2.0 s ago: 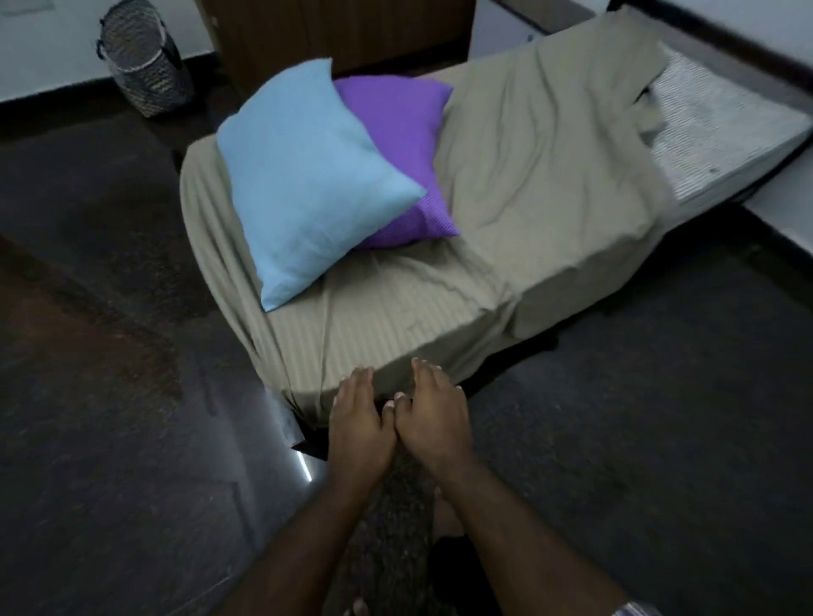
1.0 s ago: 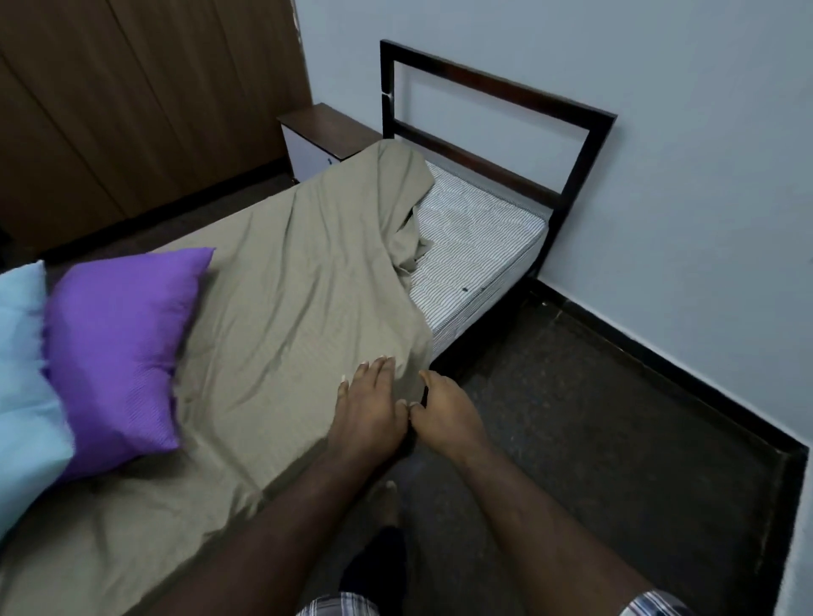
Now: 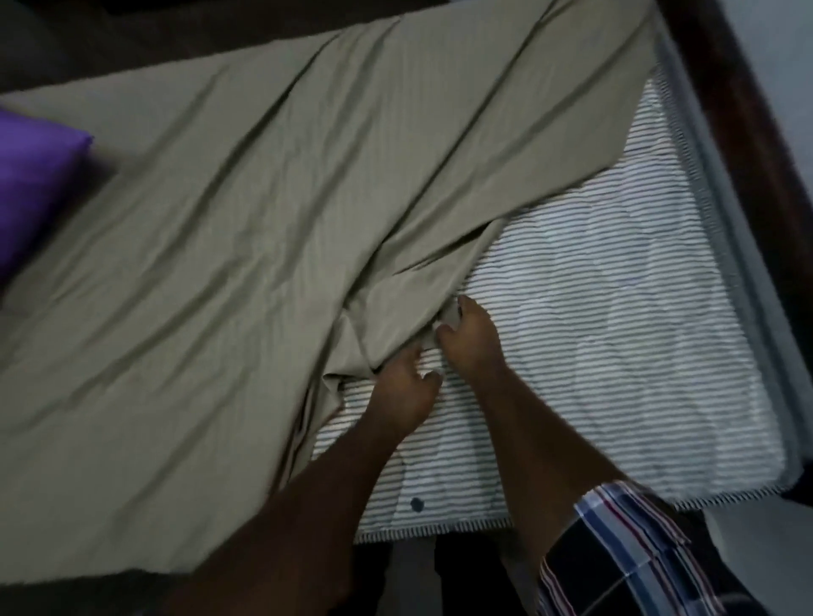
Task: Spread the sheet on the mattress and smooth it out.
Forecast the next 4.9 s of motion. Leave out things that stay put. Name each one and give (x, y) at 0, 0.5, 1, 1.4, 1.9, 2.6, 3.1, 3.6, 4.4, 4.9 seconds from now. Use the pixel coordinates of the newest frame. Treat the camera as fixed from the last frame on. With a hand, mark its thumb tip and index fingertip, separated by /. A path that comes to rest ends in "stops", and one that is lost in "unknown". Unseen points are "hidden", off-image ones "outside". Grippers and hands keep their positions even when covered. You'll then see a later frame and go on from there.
khaki striped bed sheet: (241, 254) (230, 261) (294, 276) (360, 341) (359, 329) (429, 294) (437, 293) (439, 297) (451, 318) (434, 276)
left hand: (436, 371)/(428, 353) (444, 361)/(452, 368) outside/(690, 592) outside outside (670, 522)/(693, 544) (697, 544)/(703, 558) (681, 539)/(664, 517) (637, 489)/(647, 482) (594, 467)/(616, 460)
right hand: (441, 331)/(456, 315) (540, 407)/(538, 405) (656, 547)/(631, 540) outside outside outside (800, 485)/(789, 460) (801, 484)/(755, 473) (729, 468)/(707, 448) (703, 454)/(699, 428)

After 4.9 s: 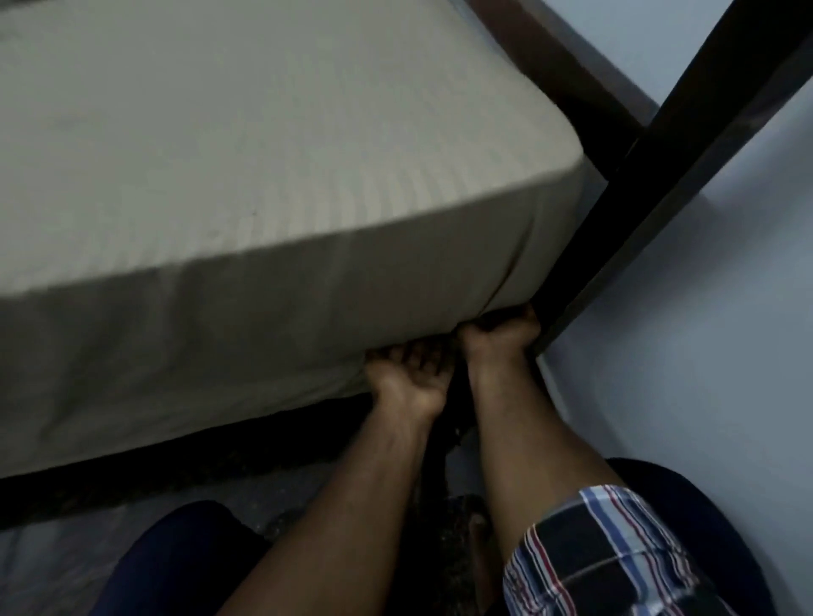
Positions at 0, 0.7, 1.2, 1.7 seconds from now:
khaki striped bed sheet: (254, 203) (258, 189) (212, 190) (141, 207)
left hand: (389, 338)/(417, 326) (382, 333)/(405, 317) (345, 329)/(384, 293) (267, 377)/(315, 363)
right hand: (512, 301)/(502, 271) (512, 305)/(484, 283) (511, 329)/(480, 319) (489, 313)/(466, 291)

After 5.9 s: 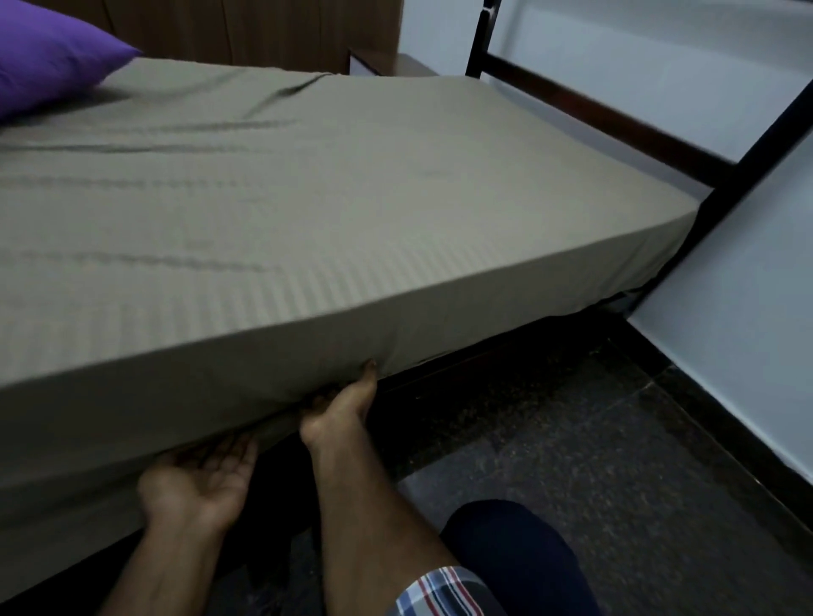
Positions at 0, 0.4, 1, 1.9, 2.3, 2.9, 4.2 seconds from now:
khaki striped bed sheet: hidden hidden (137, 275) outside outside outside outside

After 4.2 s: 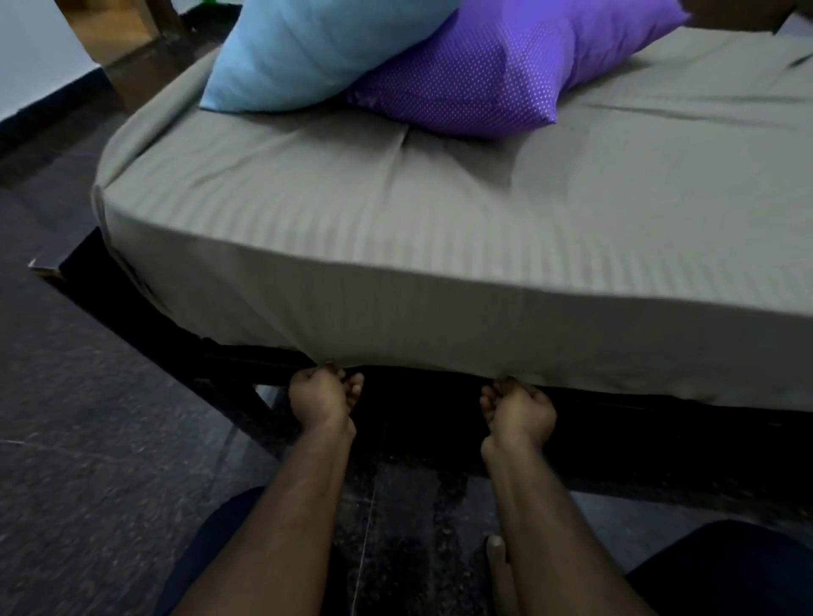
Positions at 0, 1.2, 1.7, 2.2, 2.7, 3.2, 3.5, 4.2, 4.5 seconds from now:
khaki striped bed sheet: (521, 229) (480, 226) (459, 234) (449, 233) (466, 234) (468, 235) (459, 244) (669, 96) (669, 96)
left hand: (332, 375)/(339, 366) (346, 330)/(371, 325) (250, 309)/(281, 293) (239, 333)/(242, 323) (213, 337)/(219, 322) (202, 302)/(206, 290) (215, 338)/(217, 321) unknown
right hand: (505, 387)/(503, 380) (449, 350)/(456, 332) (426, 356)/(438, 349) (416, 350)/(431, 341) (417, 360)/(420, 347) (411, 365)/(422, 353) (354, 372)/(356, 352) unknown

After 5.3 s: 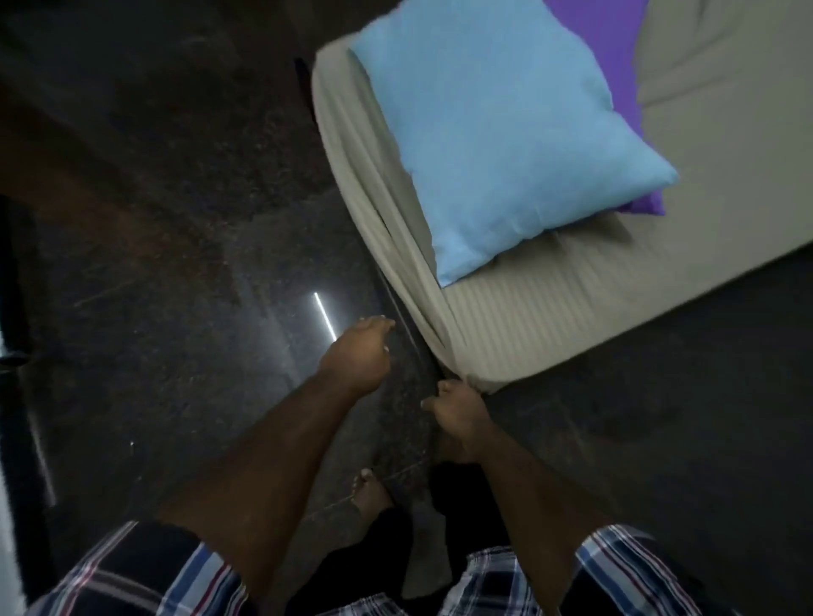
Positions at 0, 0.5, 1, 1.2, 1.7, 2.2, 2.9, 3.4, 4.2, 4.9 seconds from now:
khaki striped bed sheet: (622, 235) (553, 295) (539, 312) (539, 319) (546, 324) (549, 319) (544, 319) (543, 337) (419, 249) (418, 244)
left hand: (381, 349)/(387, 319) (391, 326)/(411, 303) (385, 298)/(406, 286) (392, 290)/(408, 282) (399, 309)/(417, 299) (404, 311)/(419, 303) (342, 222)/(377, 216) (365, 238)/(382, 225) (325, 163)/(352, 159) (334, 172)/(348, 173)
right hand: (422, 400)/(425, 403) (420, 355)/(445, 353) (426, 353)/(438, 353) (414, 344)/(434, 335) (421, 321)/(438, 323) (413, 333)/(436, 323) (411, 324)/(432, 329) (375, 242)/(390, 244) (372, 231)/(392, 239) (347, 179)/(363, 192)

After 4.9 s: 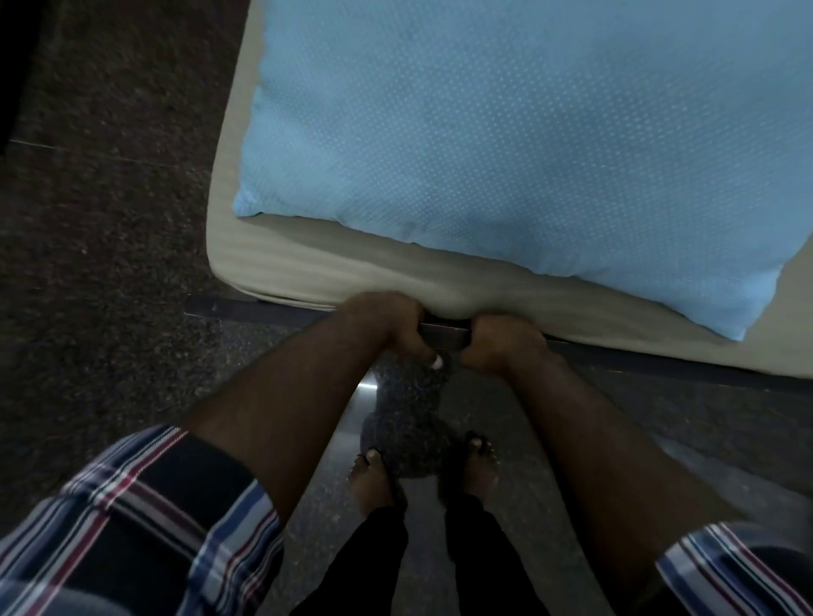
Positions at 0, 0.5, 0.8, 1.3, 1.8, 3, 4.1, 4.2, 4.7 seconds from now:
khaki striped bed sheet: (483, 286) (471, 287) (479, 281) (470, 286) (468, 297) (531, 290) outside stops
light blue pillow: (527, 133) (527, 133) (527, 133) (527, 133) (527, 133) (527, 133) (619, 38) (683, 42) outside
left hand: (436, 368)/(424, 339) (450, 366)/(430, 339) (444, 361)/(423, 327) (298, 338)/(303, 308) (318, 348)/(314, 317) (389, 339)/(393, 316) (417, 93)/(406, 72) (476, 129)/(482, 100) outside
right hand: (458, 355)/(472, 338) (441, 351)/(466, 339) (465, 377)/(473, 333) (334, 354)/(341, 322) (311, 330)/(337, 324) (480, 374)/(499, 349) (502, 134)/(512, 225) (596, 155)/(607, 251) (420, 40)/(424, 46)

